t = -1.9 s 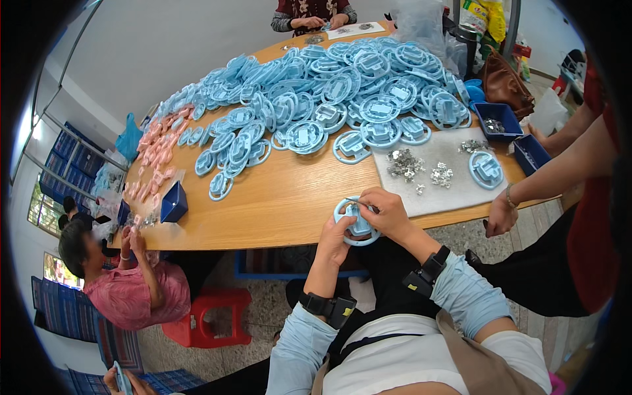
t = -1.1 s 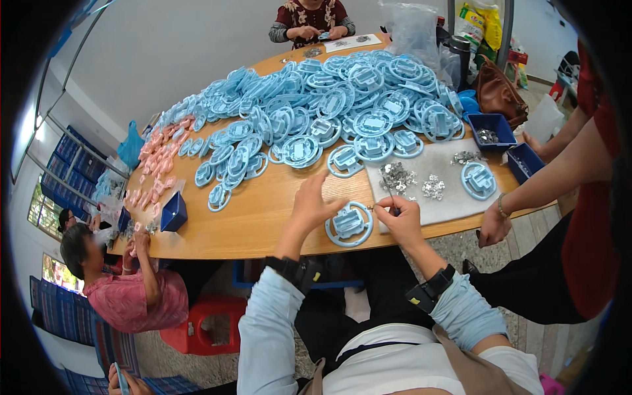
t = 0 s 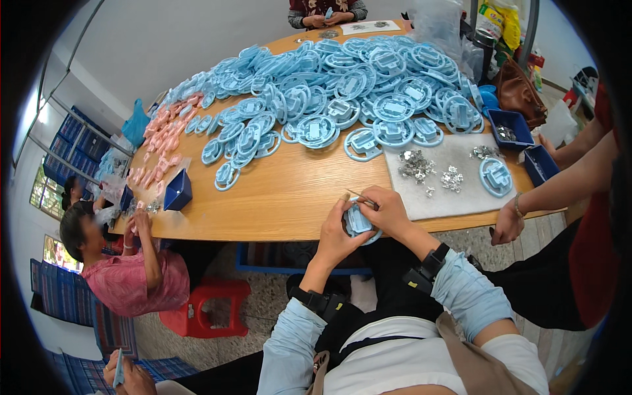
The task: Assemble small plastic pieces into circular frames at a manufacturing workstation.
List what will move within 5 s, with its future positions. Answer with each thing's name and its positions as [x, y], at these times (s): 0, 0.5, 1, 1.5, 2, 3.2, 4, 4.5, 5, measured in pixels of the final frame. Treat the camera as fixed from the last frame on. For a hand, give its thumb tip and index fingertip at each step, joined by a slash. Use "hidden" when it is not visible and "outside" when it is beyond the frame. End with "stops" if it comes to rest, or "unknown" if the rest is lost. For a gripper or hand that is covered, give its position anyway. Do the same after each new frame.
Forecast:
light blue circular plastic frame: [359, 219] [361, 221] [362, 220] [359, 219] [361, 236] [348, 227] [366, 248] [350, 225] [364, 227]
small thin screwdriver: [363, 199] [353, 208] [367, 196] [361, 191] [376, 198] hidden [417, 216] [442, 178] [370, 202]
left hand: [373, 231]/[346, 197] [371, 232]/[357, 201] [370, 231]/[357, 204] [372, 233]/[352, 202] [356, 234]/[354, 219] [345, 222]/[343, 213] [360, 239]/[365, 232] [338, 214]/[337, 210] [361, 227]/[353, 213]
right hand: [362, 206]/[362, 202] [366, 213]/[361, 206] [368, 208]/[364, 198] [368, 203]/[371, 188] [367, 223]/[367, 213] [364, 238]/[354, 218] [412, 217]/[409, 215] [443, 181]/[444, 181] [373, 214]/[366, 207]

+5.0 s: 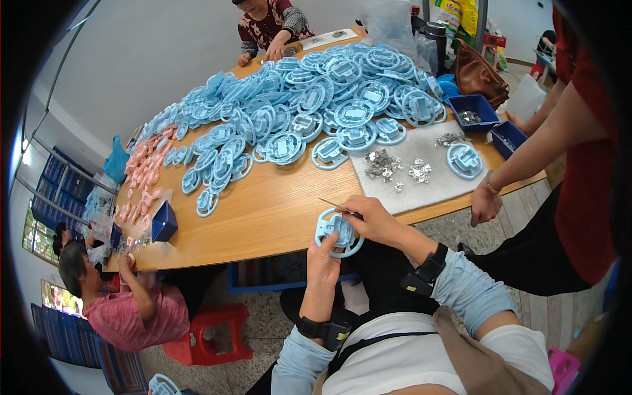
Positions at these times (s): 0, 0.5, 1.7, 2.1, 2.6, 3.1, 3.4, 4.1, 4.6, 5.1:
small thin screwdriver: [342, 207] [323, 213] hidden hidden hidden hidden [364, 207] [434, 144] [425, 138] [348, 213]
left hand: [337, 232]/[328, 221] [337, 233]/[329, 223] [334, 228]/[331, 217] [333, 229]/[332, 217] [334, 228]/[333, 217] [331, 228]/[333, 217] [334, 225]/[342, 223] [335, 216]/[337, 216] stops
right hand: [346, 218]/[339, 212] [338, 218]/[331, 212] [359, 235]/[347, 217] [359, 238]/[344, 222] [359, 238]/[346, 220] [362, 217]/[358, 205] [362, 217]/[356, 212] [435, 149]/[438, 149] [425, 150]/[426, 149] [355, 217]/[351, 212]

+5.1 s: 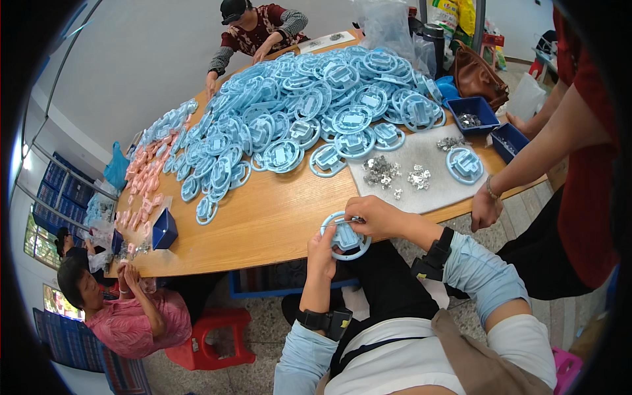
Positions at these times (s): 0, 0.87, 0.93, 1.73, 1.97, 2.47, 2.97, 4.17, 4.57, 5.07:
light blue circular plastic frame: [346, 235] [345, 239] [345, 241] [347, 248] [346, 251] [330, 272] hidden hidden hidden hidden
light blue circular plastic frame: [328, 160] [328, 160] [328, 160] [328, 160] [328, 160] [328, 160] [328, 171] [335, 239] [336, 223] [341, 230]
small thin screwdriver: [348, 220] [333, 228] [342, 230] [361, 215] [357, 214] [329, 242] hidden [395, 190] [371, 189] [342, 204]
left hand: [333, 224]/[339, 221] [336, 226]/[342, 225] [336, 228]/[342, 227] [335, 235]/[341, 233] [333, 239]/[339, 236] [317, 256]/[324, 251] [281, 279]/[289, 277] [332, 239]/[331, 228] [330, 218]/[329, 211] [334, 220]/[336, 215]
right hand: [354, 225]/[351, 220] [352, 232]/[348, 225] [353, 236]/[347, 227] [354, 234]/[355, 215] [350, 239]/[351, 222] [330, 262]/[329, 247] [325, 200]/[330, 191] [395, 194]/[396, 192] [366, 205]/[362, 197] [349, 214]/[338, 207]

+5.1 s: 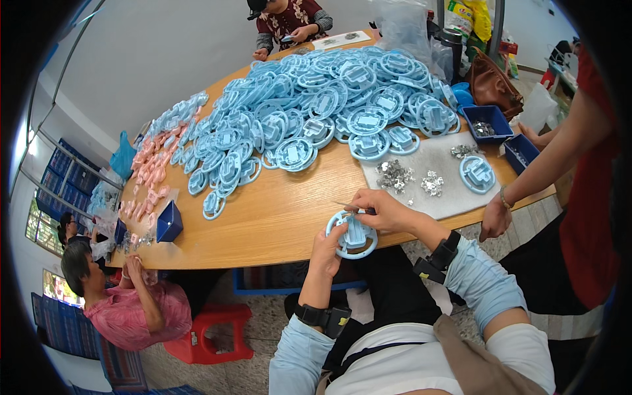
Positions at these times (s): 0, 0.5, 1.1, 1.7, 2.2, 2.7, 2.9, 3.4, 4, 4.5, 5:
light blue circular plastic frame: [352, 234] [352, 235] [352, 238] [354, 239] [354, 240] [353, 239] [353, 240] [352, 239] [346, 232] [343, 232] [373, 267]
small thin screwdriver: [354, 207] [353, 211] [343, 228] [345, 230] [346, 227] [344, 225] [344, 231] [359, 207] hidden hidden [379, 230]
left hand: [344, 223]/[346, 217] [344, 226]/[347, 221] [345, 220]/[348, 220] [347, 219]/[351, 222] [345, 221]/[349, 221] [347, 221]/[350, 221] [347, 222]/[350, 221] [347, 222]/[349, 221] [344, 226]/[342, 218] [341, 227]/[340, 218] [362, 255]/[370, 248]
right hand: [360, 218]/[349, 210] [359, 222]/[355, 215] [362, 228]/[359, 223] [364, 231]/[364, 227] [360, 228]/[362, 224] [358, 228]/[360, 224] [360, 230]/[362, 226] [359, 222]/[358, 214] [369, 242]/[355, 222] [362, 241]/[352, 221] [381, 248]/[370, 239]

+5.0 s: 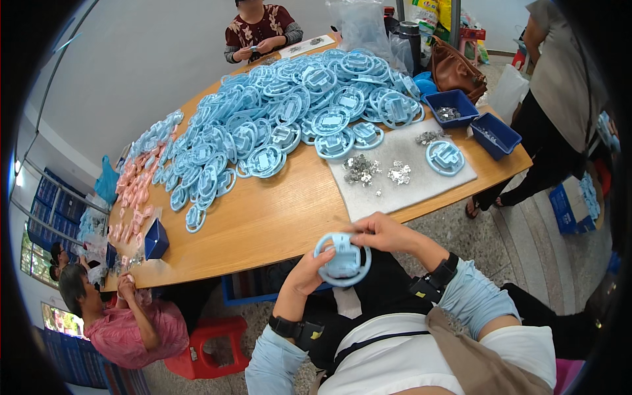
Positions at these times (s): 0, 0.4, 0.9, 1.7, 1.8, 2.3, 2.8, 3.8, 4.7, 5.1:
light blue circular plastic frame: [343, 259] [330, 224] [342, 229] [341, 229] [341, 229] [336, 227] [334, 228] [339, 228] [343, 234] [337, 229]
small thin screwdriver: [350, 224] [383, 192] [346, 202] [335, 206] [333, 207] hidden hidden hidden [397, 181] [393, 167]
left hand: [335, 250]/[344, 244] [316, 213]/[323, 211] [331, 221]/[332, 217] [332, 219]/[333, 217] [332, 219]/[334, 217] [326, 217]/[330, 212] [323, 218]/[327, 213] [323, 218]/[328, 212] [334, 220]/[336, 221] [328, 216]/[331, 215]
right hand: [353, 241]/[342, 234] [380, 198]/[382, 194] [347, 211]/[349, 209] [345, 213]/[346, 210] [345, 214]/[346, 211] [348, 224]/[339, 210] [356, 233]/[343, 217] [357, 217]/[355, 203] [397, 186]/[394, 183] [396, 174]/[394, 172]

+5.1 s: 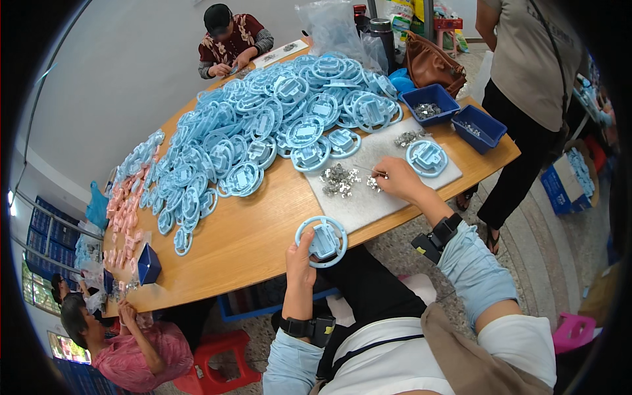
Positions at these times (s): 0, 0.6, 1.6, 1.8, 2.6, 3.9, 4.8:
small thin screwdriver: [373, 172] [363, 184] [384, 169] [401, 135] [377, 154] [373, 159] [359, 165]
right hand: [378, 179]/[375, 177] [365, 191]/[367, 192] [384, 171]/[386, 170] [411, 143]/[411, 142] [379, 160]/[378, 157] [379, 166]/[378, 163] [367, 165]/[369, 163]

